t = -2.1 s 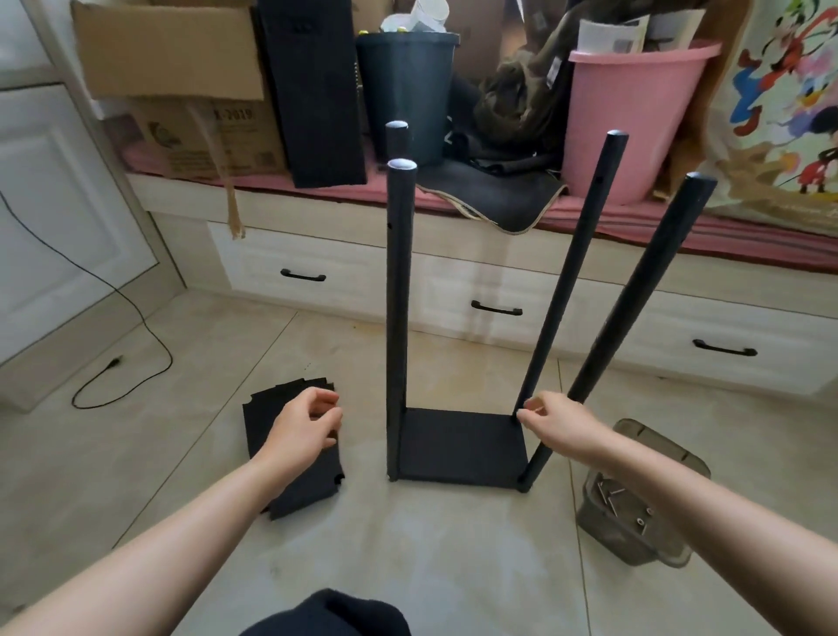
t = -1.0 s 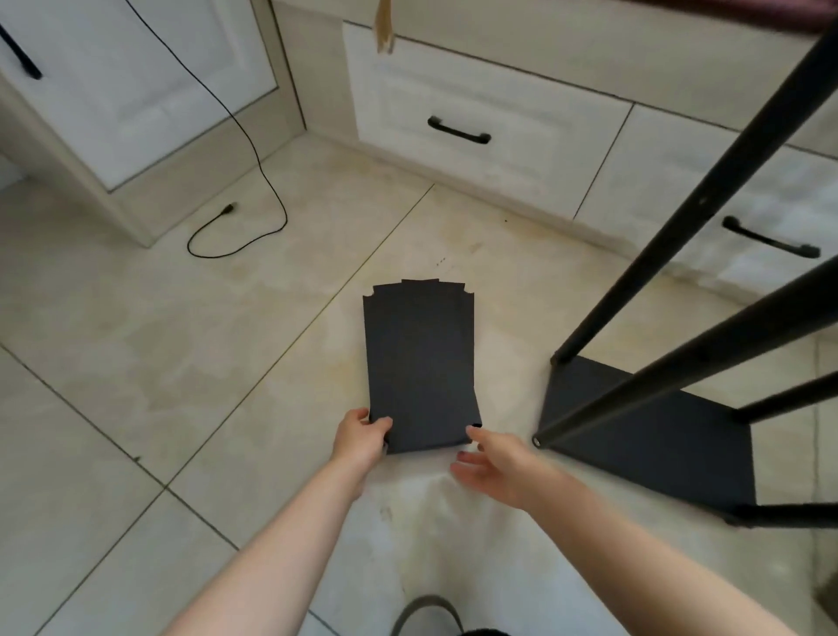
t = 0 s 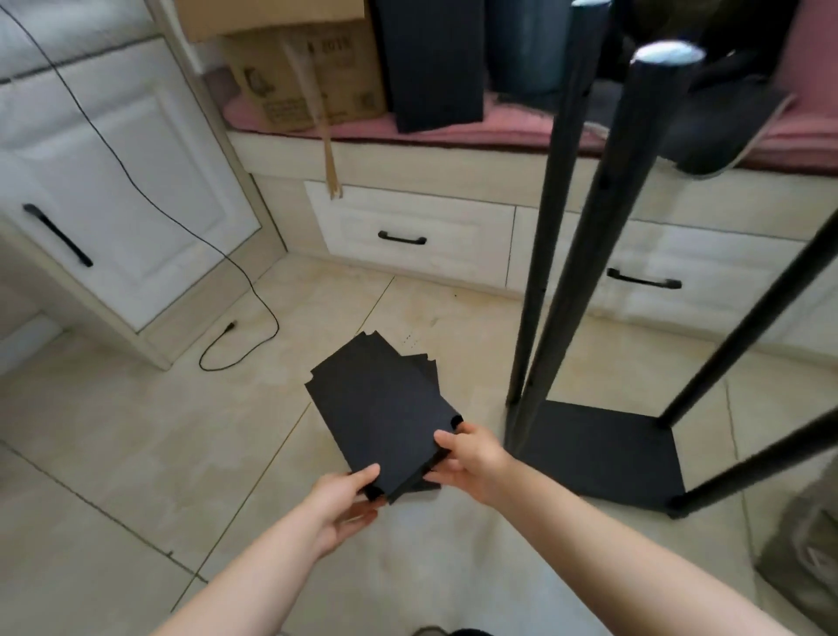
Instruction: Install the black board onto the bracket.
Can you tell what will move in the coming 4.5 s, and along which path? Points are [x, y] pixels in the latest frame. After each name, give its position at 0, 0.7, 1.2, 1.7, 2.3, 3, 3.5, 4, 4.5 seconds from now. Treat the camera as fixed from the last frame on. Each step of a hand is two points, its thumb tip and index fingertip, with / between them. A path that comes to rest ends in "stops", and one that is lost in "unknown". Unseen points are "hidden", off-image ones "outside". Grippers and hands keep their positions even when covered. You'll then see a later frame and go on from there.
black notched shelf board: [381, 412] [364, 269] [601, 138] outside [806, 31] [801, 78] [776, 90] [771, 118] [769, 114]
left hand: [380, 474]/[378, 479] [238, 256]/[270, 271] [256, 96]/[298, 146] outside outside/[614, 7] outside/[638, 54] outside/[611, 28] [603, 29]/[598, 71] outside/[619, 5]
right hand: [435, 439]/[437, 432] [515, 313]/[500, 309] outside unknown

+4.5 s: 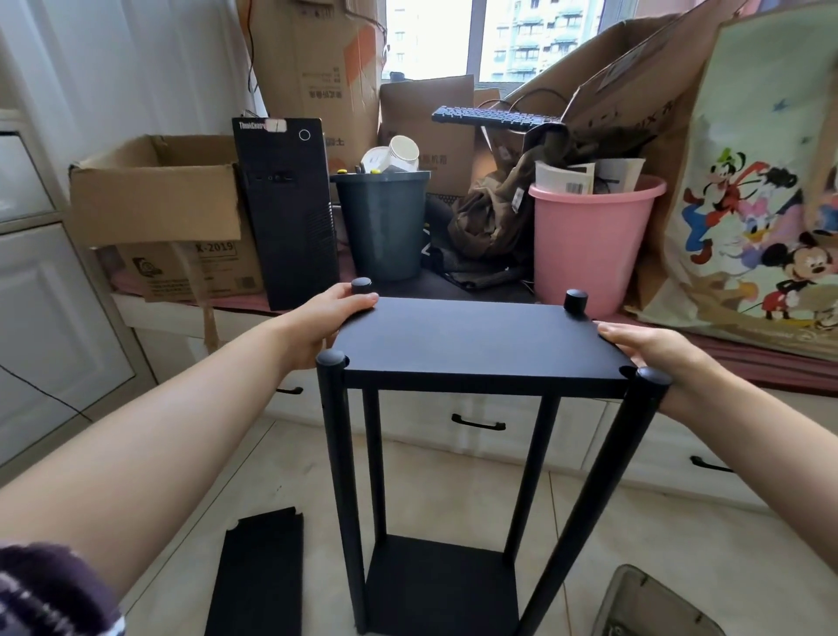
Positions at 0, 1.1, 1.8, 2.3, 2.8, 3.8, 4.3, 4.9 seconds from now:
black notched shelf board: [479, 341] [468, 382] [467, 402] [464, 422] [461, 443] [457, 453] [453, 456] [455, 467]
left hand: [374, 291]/[371, 289] [355, 368]/[374, 373] [357, 391]/[369, 396] [355, 408]/[368, 411] [360, 429]/[369, 436] [359, 444]/[365, 453] [360, 444]/[365, 453] [360, 463]/[366, 471]
right hand: [596, 332]/[580, 329] [588, 377]/[572, 382] [588, 393]/[580, 403] [576, 413]/[568, 418] [568, 440]/[559, 439] [559, 452]/[549, 443] [555, 460]/[543, 449] [553, 464]/[544, 457]

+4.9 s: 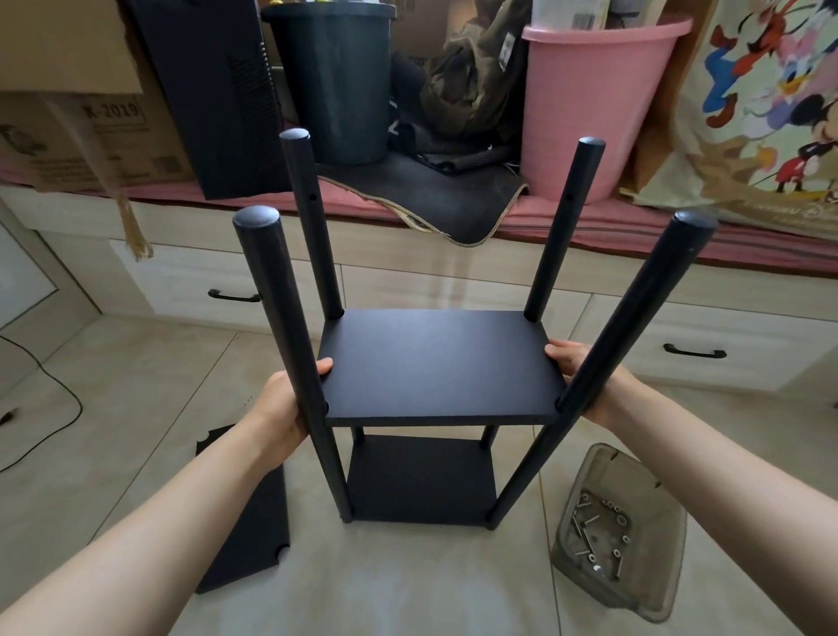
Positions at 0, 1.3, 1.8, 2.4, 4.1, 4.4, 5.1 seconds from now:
black notched shelf board: [439, 363] [433, 377] [437, 386] [433, 388] [426, 394] stops
left hand: [331, 364]/[340, 372] [316, 396]/[343, 400] [323, 405]/[345, 426] [324, 417]/[338, 442] [322, 398]/[324, 398] [327, 394]/[333, 401] [329, 397]/[336, 402]
right hand: [544, 354]/[534, 347] [534, 370]/[528, 373] [532, 370]/[528, 379] [530, 373]/[524, 382] [508, 316]/[502, 327] [524, 339]/[512, 343] [587, 365]/[523, 398]

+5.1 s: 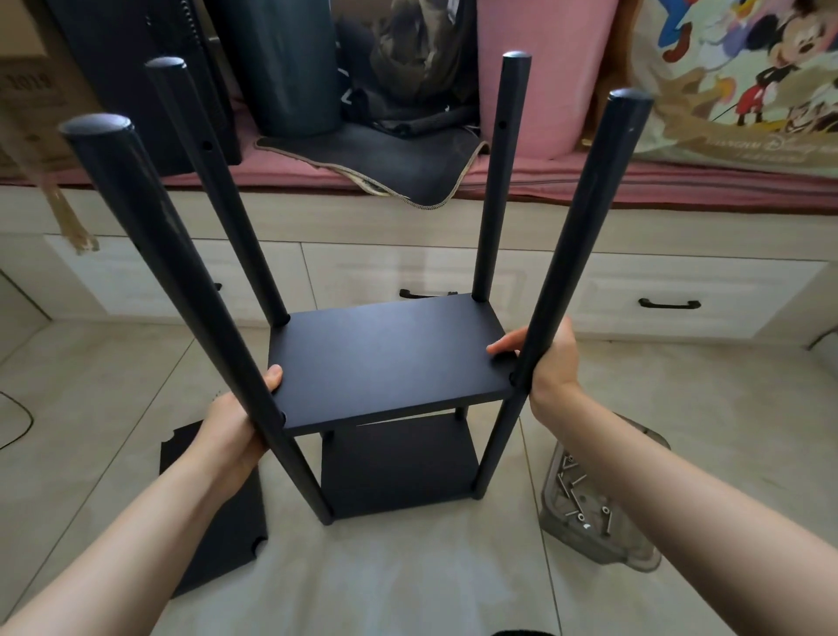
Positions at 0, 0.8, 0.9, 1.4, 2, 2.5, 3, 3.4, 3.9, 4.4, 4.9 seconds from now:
black notched shelf board: [390, 359] [389, 365] [394, 369] [415, 371] [413, 371] [416, 373] [422, 367] [426, 373] [429, 376] [427, 376] [414, 369]
black four-post rack frame: [399, 464] [395, 472] [397, 479] [412, 496] [396, 505] [405, 517] [408, 518] stops
left hand: [283, 370]/[295, 377] [284, 413]/[295, 426] [290, 420]/[305, 432] [352, 433]/[365, 439] [317, 436]/[306, 369] [335, 470]/[348, 409] [344, 467]/[351, 413] [334, 485]/[353, 428] [353, 409]/[368, 431] [375, 391]/[393, 393] [362, 396]/[374, 393]
right hand: [555, 310]/[492, 352] [501, 404]/[513, 389] [458, 409]/[463, 408] [421, 419]/[439, 399] [466, 411]/[463, 384] [451, 387]/[450, 368] [452, 376]/[457, 358] [459, 382]/[459, 359] [460, 380]/[460, 350] [492, 406]/[480, 385] [490, 443]/[488, 402]

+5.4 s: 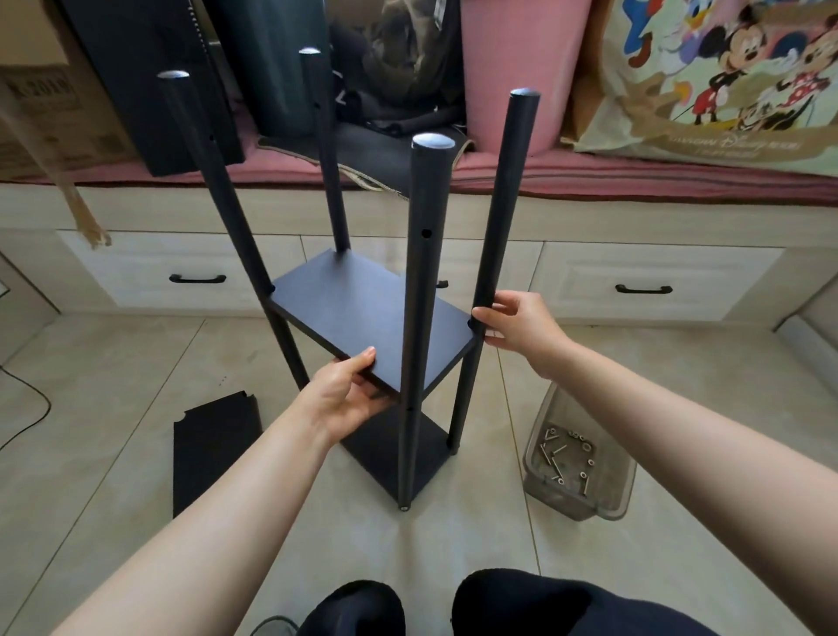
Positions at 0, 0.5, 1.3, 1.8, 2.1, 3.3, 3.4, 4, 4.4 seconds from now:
black notched shelf board: [367, 315] [366, 319] [359, 338] [361, 345] [363, 346] [380, 352] [379, 351] [379, 354] [374, 347]
black four-post rack frame: [398, 450] [399, 456] [395, 460] [395, 469] [394, 468] [385, 458] [385, 458] [386, 458] [383, 451]
left hand: [379, 355]/[384, 349] [378, 356]/[387, 348] [407, 375]/[406, 362] [422, 383]/[426, 367] [422, 385]/[427, 369] [239, 423]/[259, 373] [231, 363]/[240, 332] [299, 320]/[287, 308] [298, 306]/[290, 295]
right hand: [474, 309]/[470, 301] [388, 368]/[396, 338] [448, 360]/[446, 341] [472, 368]/[454, 349] [495, 322]/[476, 344] [468, 345]/[458, 338] stops

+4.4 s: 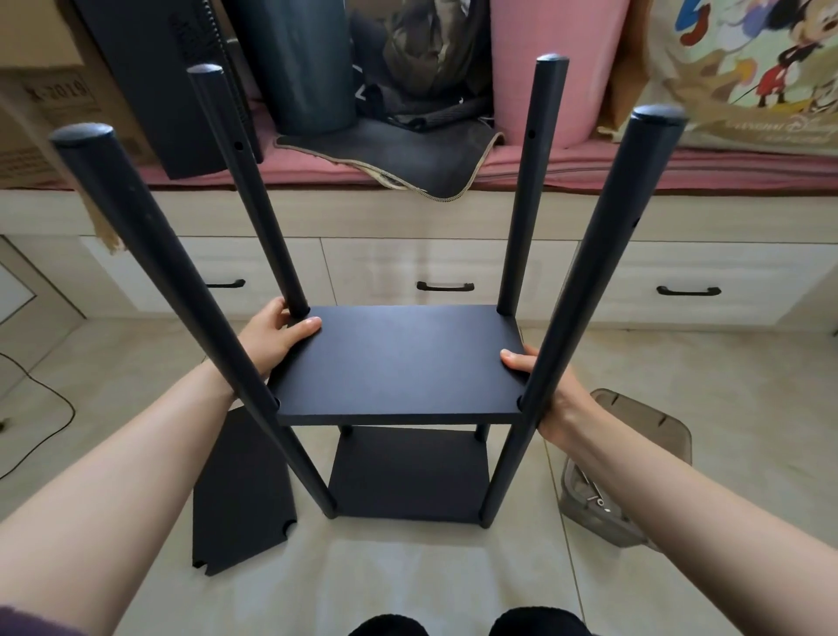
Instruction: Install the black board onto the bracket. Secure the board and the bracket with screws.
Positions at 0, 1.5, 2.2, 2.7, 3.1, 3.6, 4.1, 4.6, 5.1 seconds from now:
black four-post rack frame: [410, 472] [430, 484] [438, 482] stops
translucent gray screw container: [625, 468] [625, 468] [625, 468] [625, 468] [633, 468] [573, 495] [546, 524] stops
left hand: [318, 316]/[310, 304] [508, 462]/[503, 381] [459, 421]/[421, 424] [436, 393]/[443, 384] [434, 390]/[441, 383] [433, 394]/[438, 387] [432, 394]/[438, 385] [431, 394]/[430, 381] [434, 392]/[438, 383]
right hand: [498, 360]/[494, 351] [492, 384]/[479, 375] [495, 382]/[479, 364] [519, 378]/[499, 392] [573, 506]/[584, 494] [545, 570]/[529, 551] [532, 530]/[530, 535] [525, 514]/[514, 513] [515, 506]/[510, 495]

